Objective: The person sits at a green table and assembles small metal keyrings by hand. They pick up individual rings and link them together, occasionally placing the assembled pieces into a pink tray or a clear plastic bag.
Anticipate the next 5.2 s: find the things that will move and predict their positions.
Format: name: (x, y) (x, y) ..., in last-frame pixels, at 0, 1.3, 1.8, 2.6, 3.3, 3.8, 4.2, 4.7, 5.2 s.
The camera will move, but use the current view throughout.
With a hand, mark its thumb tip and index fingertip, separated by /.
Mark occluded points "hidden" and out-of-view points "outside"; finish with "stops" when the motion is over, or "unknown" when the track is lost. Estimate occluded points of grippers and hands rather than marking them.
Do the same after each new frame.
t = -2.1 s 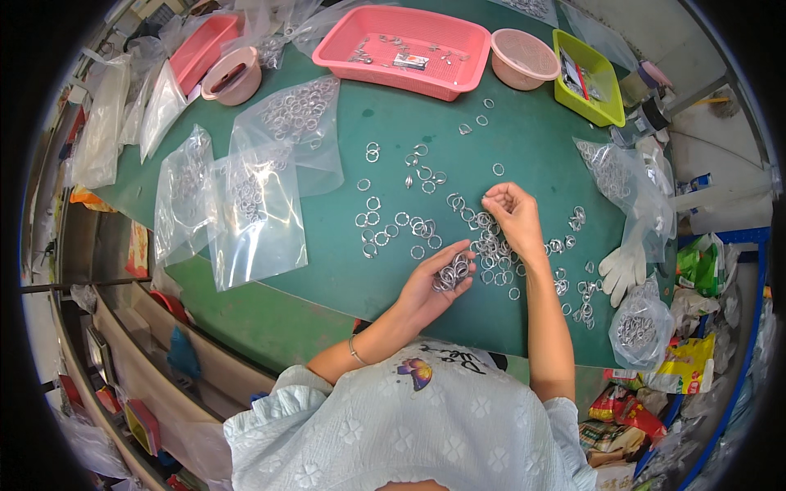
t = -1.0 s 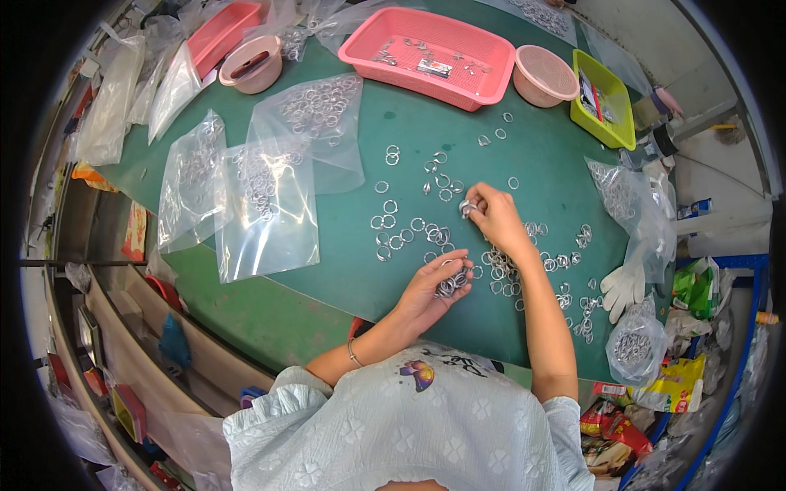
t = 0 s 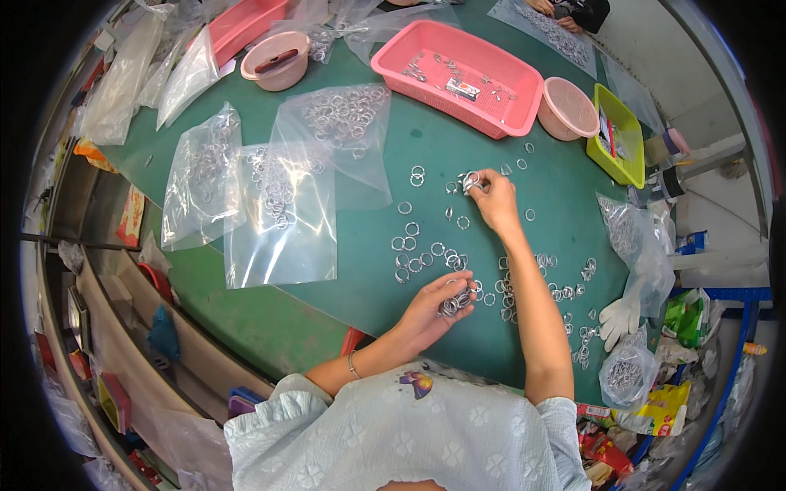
large bunch of silver rings: (456, 302) (441, 293) (436, 273) (429, 333) (434, 357) (432, 352) (432, 344) (432, 344) (438, 325)
cluster of silver rings: (472, 182) (454, 194) (442, 259) hidden hidden hidden hidden hidden hidden
left hand: (460, 282)/(470, 274) (442, 270)/(450, 261) (422, 245)/(448, 247) (425, 307)/(443, 317) (442, 330)/(456, 347) (440, 329)/(454, 341) (437, 319)/(453, 329) (438, 320)/(452, 329) (437, 292)/(454, 298)
right hand: (468, 192)/(472, 183) (456, 196)/(453, 184) (449, 271)/(440, 249) (447, 238)/(442, 229) (415, 283)/(409, 267) (431, 268)/(423, 258) (436, 265)/(424, 250) (434, 262)/(427, 254) (453, 323)/(448, 308)

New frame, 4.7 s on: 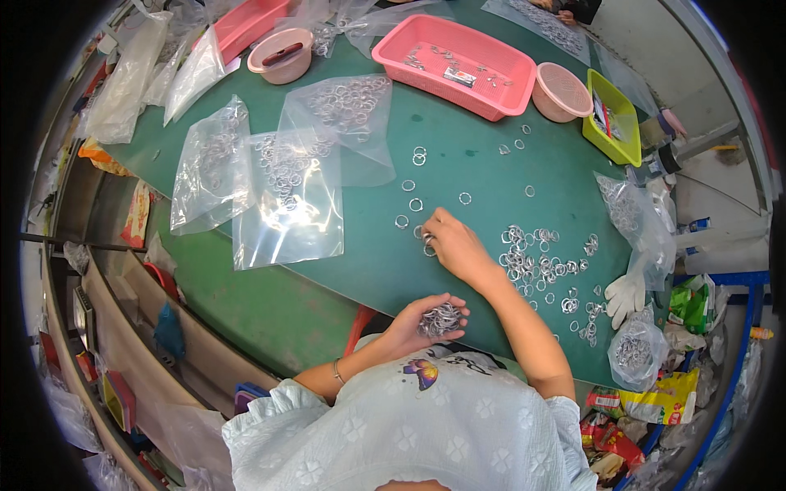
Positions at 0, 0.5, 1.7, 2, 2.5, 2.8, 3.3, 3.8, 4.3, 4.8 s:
large bunch of silver rings: (438, 319) (444, 298) (480, 282) (382, 255) (206, 198) (202, 170) hidden hidden hidden hidden
left hand: (443, 295)/(458, 303) (442, 266)/(459, 272) (478, 255)/(488, 252) (368, 232)/(378, 223) (191, 198)/(197, 182) (185, 178)/(192, 163) (187, 175)/(194, 161) (254, 223)/(232, 207) (498, 272)/(513, 263) (485, 268)/(490, 263)
right hand: (437, 239)/(430, 231) (458, 293)/(453, 278) (527, 284)/(524, 269) (511, 278)/(509, 264) (500, 283)/(497, 271) (494, 284)/(490, 273) (491, 286)/(486, 278) (550, 311)/(562, 298) (536, 288)/(540, 285) (568, 287)/(568, 281)

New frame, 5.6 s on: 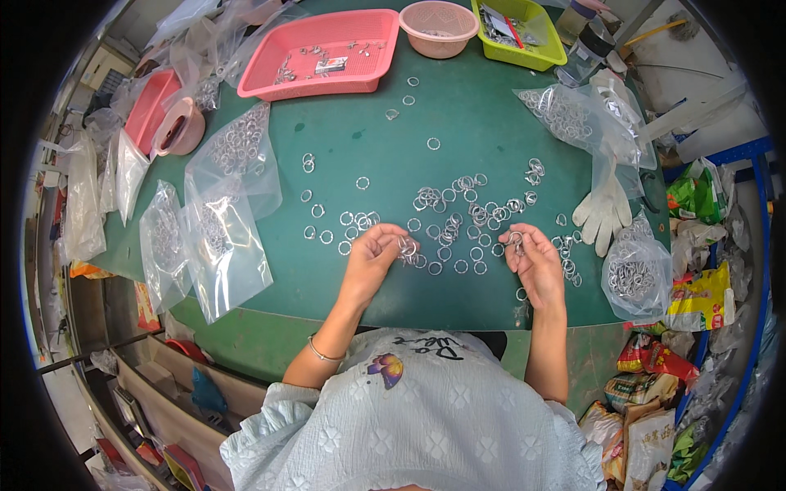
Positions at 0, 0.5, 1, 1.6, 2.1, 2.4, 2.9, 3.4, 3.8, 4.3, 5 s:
small bunch of silver rings: (516, 243) (520, 244) (488, 252) (468, 249) (456, 243) (465, 252) (457, 251) (445, 253) (443, 254) (448, 251) (459, 255)
few silver rings: (407, 248) (407, 250) (398, 240) (418, 250) (442, 262) (425, 247) (423, 252) (433, 254) (433, 254) (432, 251) (395, 244)
left hand: (400, 241)/(407, 235) (404, 247)/(408, 241) (403, 242)/(407, 235) (422, 253)/(427, 241) (439, 263)/(442, 244) (417, 243)/(425, 233) (416, 252)/(423, 233) (429, 261)/(431, 252) (423, 251)/(431, 245) (424, 255)/(429, 241) (407, 244)/(409, 230)
right hand: (523, 234)/(512, 228) (517, 234)/(514, 232) (502, 238)/(491, 235) (475, 237)/(465, 234) (466, 238)/(457, 235) (465, 240)/(458, 233) (449, 251)/(446, 244) (450, 249)/(442, 254) (451, 249)/(441, 255) (445, 255)/(440, 248) (447, 258)/(444, 241)

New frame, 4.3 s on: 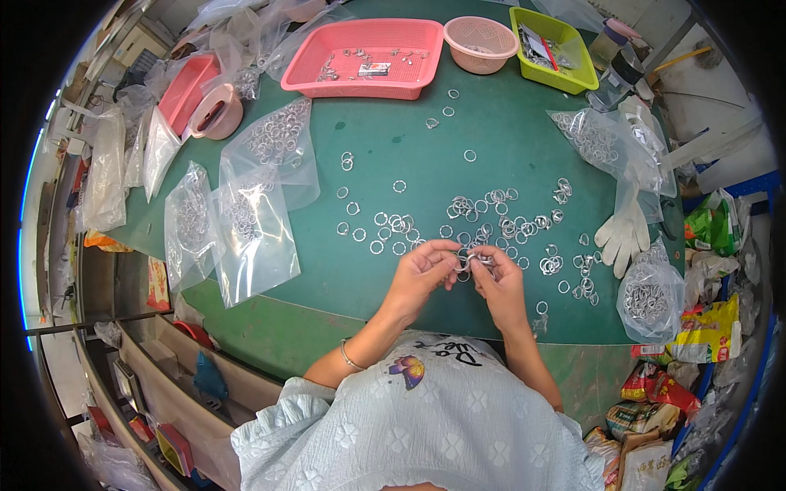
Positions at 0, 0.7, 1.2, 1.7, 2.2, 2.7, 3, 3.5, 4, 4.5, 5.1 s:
small bunch of silver rings: (476, 259) (487, 264) (505, 265) (503, 250) (480, 240) (457, 230) (450, 236) (428, 250) (441, 257) (408, 237) (468, 241)
few silver rings: (462, 258) (426, 248) hidden hidden hidden hidden hidden hidden hidden hidden hidden
left hand: (454, 260)/(459, 248) (438, 249)/(441, 236) (432, 259)/(436, 243) (403, 258)/(405, 250) (390, 271)/(389, 258) (379, 265)/(376, 251) (407, 259)/(398, 232) (407, 257)/(402, 251) (395, 255)/(392, 248) (379, 265)/(375, 257) (359, 240)/(345, 214)
right hand: (473, 263)/(469, 255) (475, 266)/(474, 249) (510, 246)/(503, 257) (479, 245)/(480, 234) (419, 241)/(418, 225) (441, 226)/(440, 228) (429, 233)/(431, 235) (423, 240)/(420, 241) (435, 234)/(423, 233) (389, 238)/(389, 225) (480, 202)/(470, 224)

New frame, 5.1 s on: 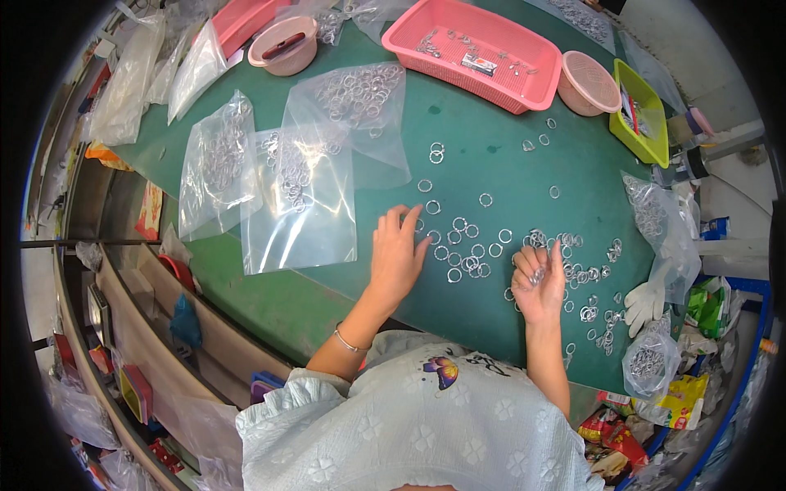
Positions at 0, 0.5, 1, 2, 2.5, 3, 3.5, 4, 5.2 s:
small bunch of silver rings: (537, 276) (570, 306) (595, 331) (620, 308) (591, 281) (590, 299) (577, 317) (573, 314) (593, 303)
pair of silver rings: (437, 152) (439, 151) (447, 187) hidden hidden hidden hidden hidden hidden
left hand: (427, 240)/(422, 210) (436, 182)/(437, 155) (448, 186)/(451, 179) (464, 239)/(489, 228) (460, 244)/(491, 231) (555, 293)/(566, 275) (561, 297)/(570, 289) (560, 289)/(561, 289) (505, 272)/(522, 266)
right hand: (557, 243)/(546, 262) (601, 289)/(600, 288) (620, 306)/(616, 310) (634, 292)/(629, 291) (583, 279)/(591, 277) (580, 289)/(579, 291) (585, 290)/(577, 292) (578, 295)/(573, 293) (586, 287)/(578, 289)

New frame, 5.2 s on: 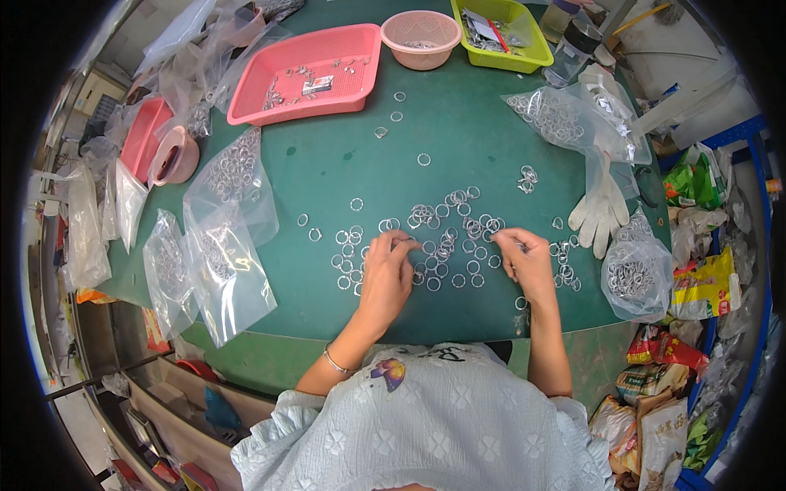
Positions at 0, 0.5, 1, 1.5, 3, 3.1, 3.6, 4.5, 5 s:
small bunch of silver rings: (521, 247) (515, 242) (497, 282) (494, 287) (486, 278) (485, 279) (479, 278) (474, 286) (479, 274)
left hand: (405, 260)/(417, 247) (415, 263)/(419, 248) (461, 273)/(460, 259) (454, 264)/(455, 255) (451, 273)/(454, 272) (451, 274)/(454, 274) (443, 265)/(447, 275) (434, 262)/(439, 257) (444, 275)/(448, 268)
right hand: (502, 235)/(497, 240) (494, 234)/(494, 235) (487, 249)/(480, 258) (481, 255)/(475, 268) (463, 275)/(462, 269) (463, 275)/(464, 271) (460, 272)/(457, 272) (472, 259)/(459, 248) (458, 268)/(455, 262)

